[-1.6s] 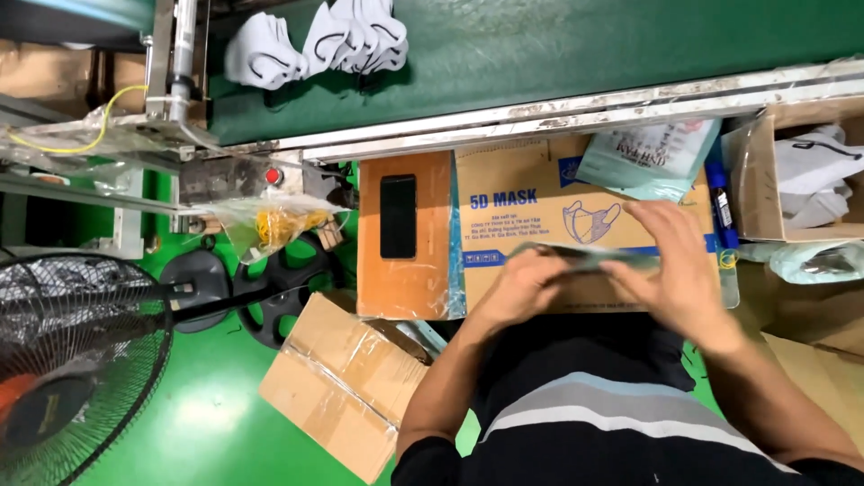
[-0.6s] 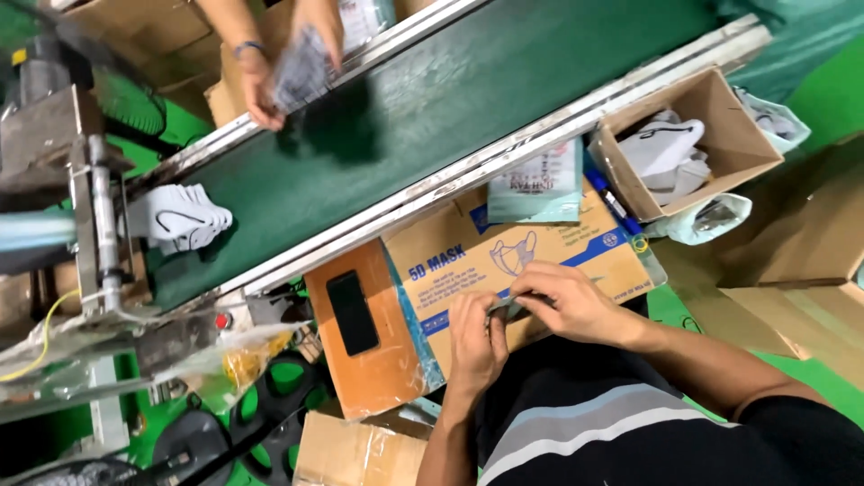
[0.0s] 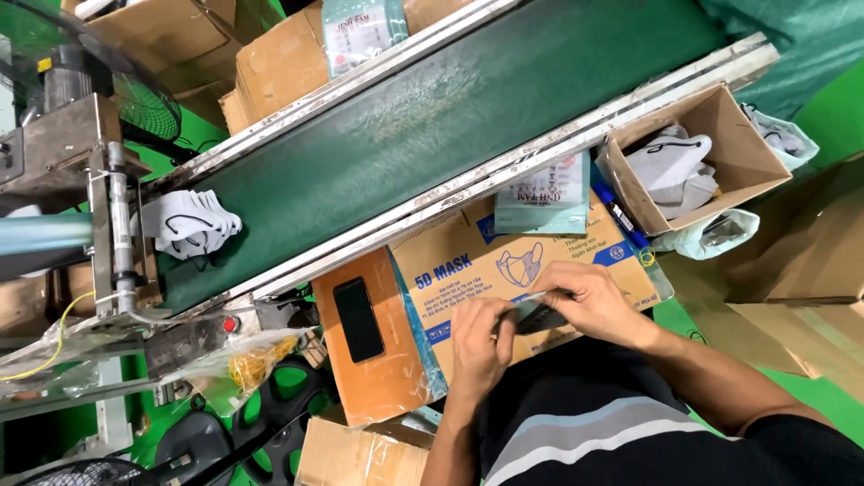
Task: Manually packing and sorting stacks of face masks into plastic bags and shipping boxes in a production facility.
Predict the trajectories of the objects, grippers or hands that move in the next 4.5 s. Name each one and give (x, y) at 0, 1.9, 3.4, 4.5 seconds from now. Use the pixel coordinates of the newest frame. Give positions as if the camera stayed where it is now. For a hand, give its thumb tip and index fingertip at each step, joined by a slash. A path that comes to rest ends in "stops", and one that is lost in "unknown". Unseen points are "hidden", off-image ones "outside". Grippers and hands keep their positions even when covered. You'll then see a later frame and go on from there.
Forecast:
stack of light grey masks: (193, 223) (193, 223) (479, 270) (477, 267)
left hand: (508, 315)/(506, 307) (354, 244)/(328, 234) (486, 301)/(453, 265) (464, 294)/(446, 271)

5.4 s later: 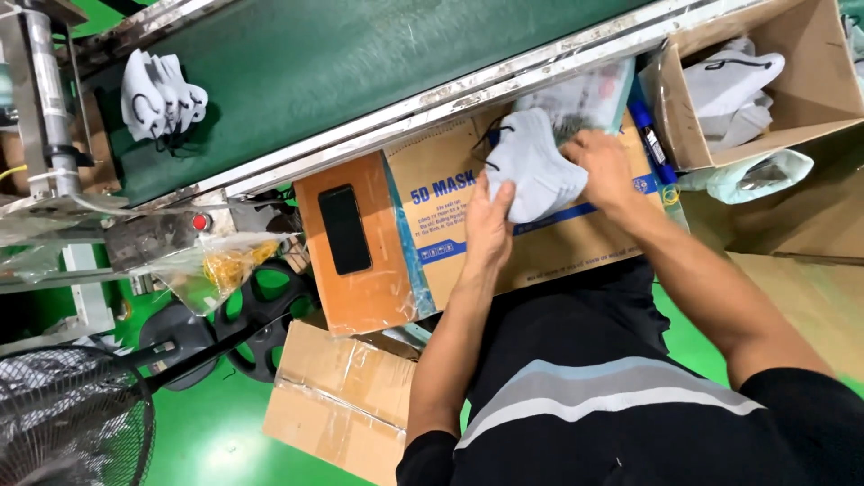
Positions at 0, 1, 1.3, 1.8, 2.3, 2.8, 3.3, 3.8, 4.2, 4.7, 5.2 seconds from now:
stack of light grey masks: (532, 167) (525, 216) (534, 172) (520, 222) (536, 280) (529, 279) (517, 266) hidden hidden hidden hidden
teal printed plastic bag: (578, 103) (537, 145) (542, 150) (515, 213) (531, 263) (527, 264) (517, 255) hidden hidden hidden hidden
stack of light grey masks: (162, 94) (162, 94) (162, 94) (162, 94) (162, 94) (162, 94) (162, 94) (241, 54) (344, 49) (496, 206) (492, 213)
left hand: (508, 183)/(501, 159) (497, 225)/(489, 206) (508, 224)/(514, 220) (486, 228)/(480, 212) (510, 258)/(505, 239) (505, 254)/(503, 246) (483, 249)/(478, 244) (287, 78)/(231, 30) (350, 74)/(356, 55) (488, 236)/(448, 178) (497, 236)/(472, 198)
right hand: (564, 166)/(563, 154) (545, 202)/(543, 172) (540, 209)/(537, 183) (531, 291)/(524, 259) (545, 237)/(540, 225) (540, 237)/(532, 228) (542, 221)/(532, 212) (773, 37)/(747, 31) (572, 152)/(577, 120) (514, 216)/(505, 164) (501, 249)/(507, 164)

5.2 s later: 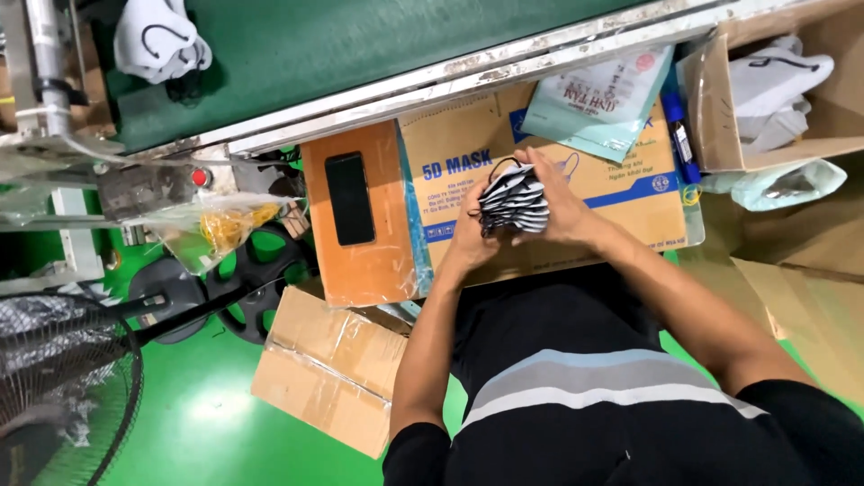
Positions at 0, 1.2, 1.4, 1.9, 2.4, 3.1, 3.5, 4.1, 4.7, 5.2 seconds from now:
stack of light grey masks: (513, 198) (559, 201) (551, 217) (561, 216) (577, 159) (582, 254) (566, 260) (561, 262) (561, 259) (550, 247)
teal printed plastic bag: (597, 103) (583, 118) (572, 122) (576, 135) (595, 142) (563, 245) (557, 259) (551, 262) (556, 257) (550, 231)
left hand: (512, 223)/(492, 180) (536, 202)/(542, 200) (532, 213)/(526, 209) (542, 224)/(531, 200) (500, 200)/(521, 197) (562, 239)/(559, 218) (544, 249)/(539, 234) (531, 250)/(541, 234) (524, 243)/(526, 233) (498, 223)/(482, 230)
right hand: (514, 237)/(535, 149) (583, 181)/(581, 164) (573, 165)/(579, 162) (581, 205)/(587, 163) (555, 214)/(553, 192) (577, 217)/(580, 201) (570, 227)/(570, 222) (570, 235)/(558, 224) (573, 226)/(562, 213) (563, 195)/(557, 188)

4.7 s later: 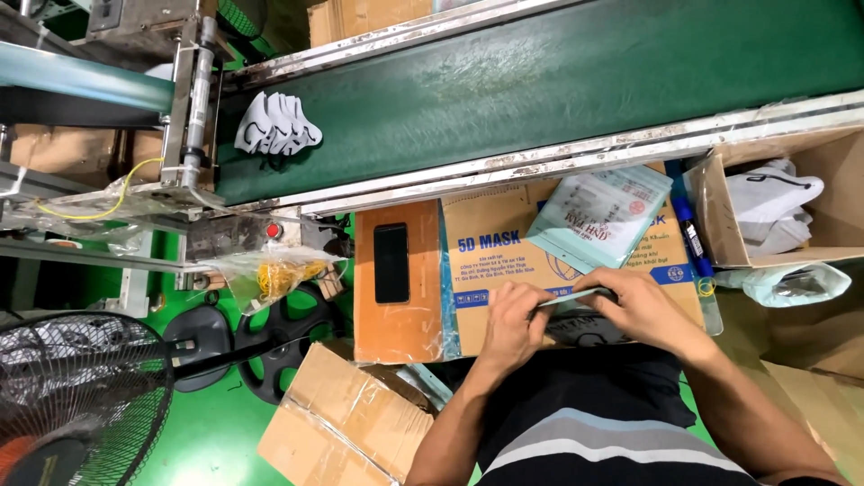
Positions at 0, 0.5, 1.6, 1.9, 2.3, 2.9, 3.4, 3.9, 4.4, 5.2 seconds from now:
teal printed plastic bag: (576, 313) (565, 297) hidden hidden hidden hidden hidden hidden hidden hidden
stack of light grey masks: (277, 124) (277, 124) (359, 102) (355, 103) (530, 268) (539, 290) (537, 287) (500, 256) (513, 263) (566, 278)
left hand: (546, 309)/(549, 300) (523, 292)/(507, 297) (386, 136)/(351, 80) (374, 114)/(377, 110) (521, 289)/(538, 267) (535, 315)/(508, 256) (537, 304)/(523, 264) (496, 270)/(489, 256) (503, 272)/(491, 250) (552, 276)/(551, 279)
right hand: (591, 297)/(581, 285) (582, 271)/(576, 264) (539, 287)/(535, 271) (540, 288)/(537, 273) (546, 289)/(563, 258) (550, 296)/(546, 274) (549, 307)/(549, 259) (566, 259)/(566, 243) (574, 258)/(569, 243) (593, 251)/(596, 248)

